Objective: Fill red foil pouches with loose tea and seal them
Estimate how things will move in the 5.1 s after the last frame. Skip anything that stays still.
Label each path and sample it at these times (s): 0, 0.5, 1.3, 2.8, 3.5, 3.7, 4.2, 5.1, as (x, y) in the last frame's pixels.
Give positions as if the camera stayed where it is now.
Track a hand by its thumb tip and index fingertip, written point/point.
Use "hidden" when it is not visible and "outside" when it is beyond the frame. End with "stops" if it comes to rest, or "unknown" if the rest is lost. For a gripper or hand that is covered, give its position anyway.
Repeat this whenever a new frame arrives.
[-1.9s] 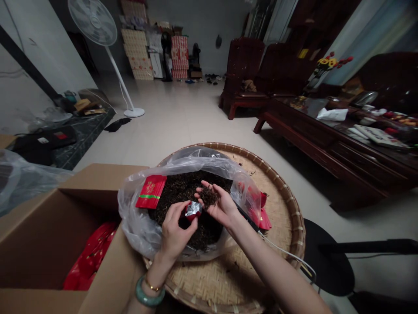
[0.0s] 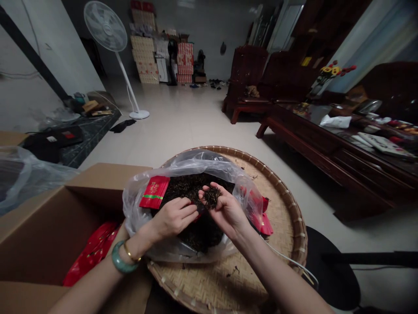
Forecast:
red foil pouch: (194, 212) (196, 213) (196, 215) (204, 213) (203, 215) (200, 216) (204, 212) (204, 227)
handful of loose tea leaves: (211, 198) (208, 198) (204, 202) hidden hidden hidden hidden hidden
left hand: (195, 215)/(201, 216) (197, 212)/(202, 211) (195, 211)/(196, 210) (199, 215)/(202, 214) (199, 218)/(203, 215) (198, 215)/(204, 202) (201, 232)/(198, 230) (214, 226)/(212, 220)
right hand: (215, 209)/(213, 185) (209, 208)/(206, 185) (203, 209)/(194, 193) (209, 201)/(200, 193) (207, 219)/(205, 215) (208, 212)/(204, 214) (221, 204)/(223, 212) (209, 220)/(213, 227)

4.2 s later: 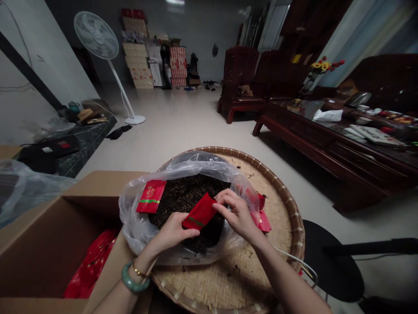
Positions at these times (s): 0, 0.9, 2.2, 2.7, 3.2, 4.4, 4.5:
red foil pouch: (199, 214) (201, 229) (201, 230) (200, 231) (203, 234) (207, 234) (207, 234)
black handheld heat sealer: hidden hidden hidden (234, 208) (220, 218) (221, 211) (230, 202)
left hand: (198, 234)/(195, 232) (210, 227)/(209, 221) (213, 224)/(209, 219) (210, 223)/(208, 218) (214, 232)/(210, 228) (216, 234)/(211, 233) (217, 235)/(212, 232)
right hand: (215, 204)/(218, 213) (205, 221)/(209, 228) (212, 210)/(209, 209) (232, 215)/(230, 202) (221, 225)/(215, 217) (222, 215)/(218, 207) (225, 212)/(223, 200)

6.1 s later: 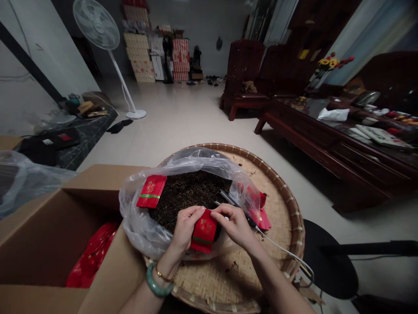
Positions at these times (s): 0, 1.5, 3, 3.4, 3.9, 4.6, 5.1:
red foil pouch: (152, 191) (153, 187) (199, 217) (196, 220) (190, 215) (177, 206) (177, 205)
left hand: (206, 208)/(207, 216) (162, 195)/(166, 190) (192, 211)/(197, 207) (184, 210)/(191, 206) (192, 218)/(193, 205) (182, 209)/(175, 198) (183, 209)/(176, 197)
right hand: (213, 212)/(211, 219) (213, 205)/(210, 195) (209, 214)/(199, 215) (210, 212)/(197, 218) (211, 207)/(200, 217) (193, 217)/(190, 199) (196, 213)/(191, 206)

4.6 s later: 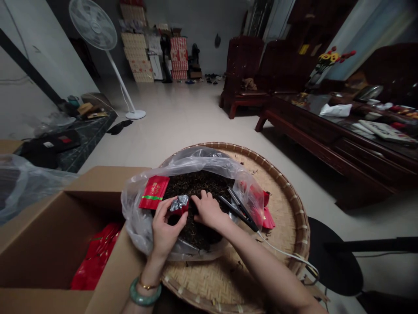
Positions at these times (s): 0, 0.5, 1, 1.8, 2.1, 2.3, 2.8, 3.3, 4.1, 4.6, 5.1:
red foil pouch: (179, 207) (179, 206) (178, 204) (194, 206) (204, 205) (203, 205) (201, 206) (201, 207) (201, 208) (200, 208) (197, 210)
handful of loose tea leaves: hidden (196, 206) (204, 203) (219, 197) (224, 186) (218, 188) (212, 193) hidden hidden hidden hidden
left hand: (184, 210)/(178, 199) (185, 210)/(178, 198) (184, 209)/(177, 198) (198, 210)/(194, 197) (205, 210)/(202, 196) (205, 210)/(202, 196) (204, 210)/(200, 195) (205, 211)/(201, 195) (202, 210)/(200, 191) stops
right hand: (196, 217)/(192, 200) (199, 213)/(194, 206) (208, 196)/(201, 192) (219, 184)/(219, 184) (227, 173)/(222, 174) (227, 174)/(216, 175) (222, 180)/(211, 179) (228, 177)/(211, 175) (205, 198)/(202, 191) (205, 198)/(201, 190) (201, 209)/(196, 205)

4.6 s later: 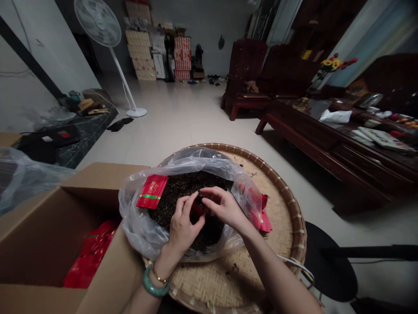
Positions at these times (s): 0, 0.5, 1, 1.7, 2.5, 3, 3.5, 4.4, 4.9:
red foil pouch: (199, 209) (196, 211) (196, 213) (194, 214) (192, 214) (194, 213) (199, 217) (209, 226) (210, 231)
left hand: (200, 212)/(198, 193) (200, 212)/(197, 193) (199, 213)/(196, 193) (199, 214)/(194, 196) (196, 221)/(194, 195) (200, 210)/(199, 202) (200, 200)/(199, 200) (207, 210)/(205, 209) (218, 225)/(216, 213)
right hand: (204, 199)/(200, 191) (200, 210)/(194, 206) (207, 197)/(201, 196) (199, 207)/(195, 207) (194, 217)/(195, 215) (200, 216)/(203, 217) (204, 208)/(205, 211) (216, 212)/(218, 212) (214, 214)/(215, 218)

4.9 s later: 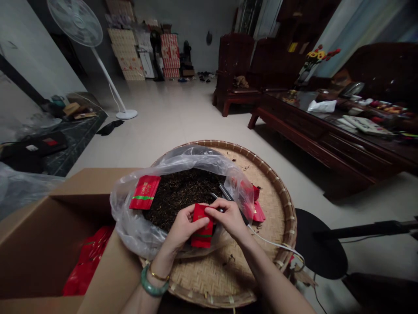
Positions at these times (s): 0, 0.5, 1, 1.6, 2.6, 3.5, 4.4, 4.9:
black handheld heat sealer: (226, 197) (227, 200) (223, 210) (222, 202) (215, 202) (231, 212) stops
left hand: (209, 219)/(208, 208) (208, 216)/(207, 214) (209, 221)/(207, 216) (209, 221)/(206, 220) (204, 207)/(206, 211) (204, 207)/(204, 210) unknown
right hand: (205, 209)/(207, 213) (223, 203)/(225, 189) (226, 222)/(217, 205) (221, 212)/(216, 200) (214, 209)/(208, 203) (204, 209)/(205, 217) (185, 198)/(183, 192) (195, 208)/(193, 206)

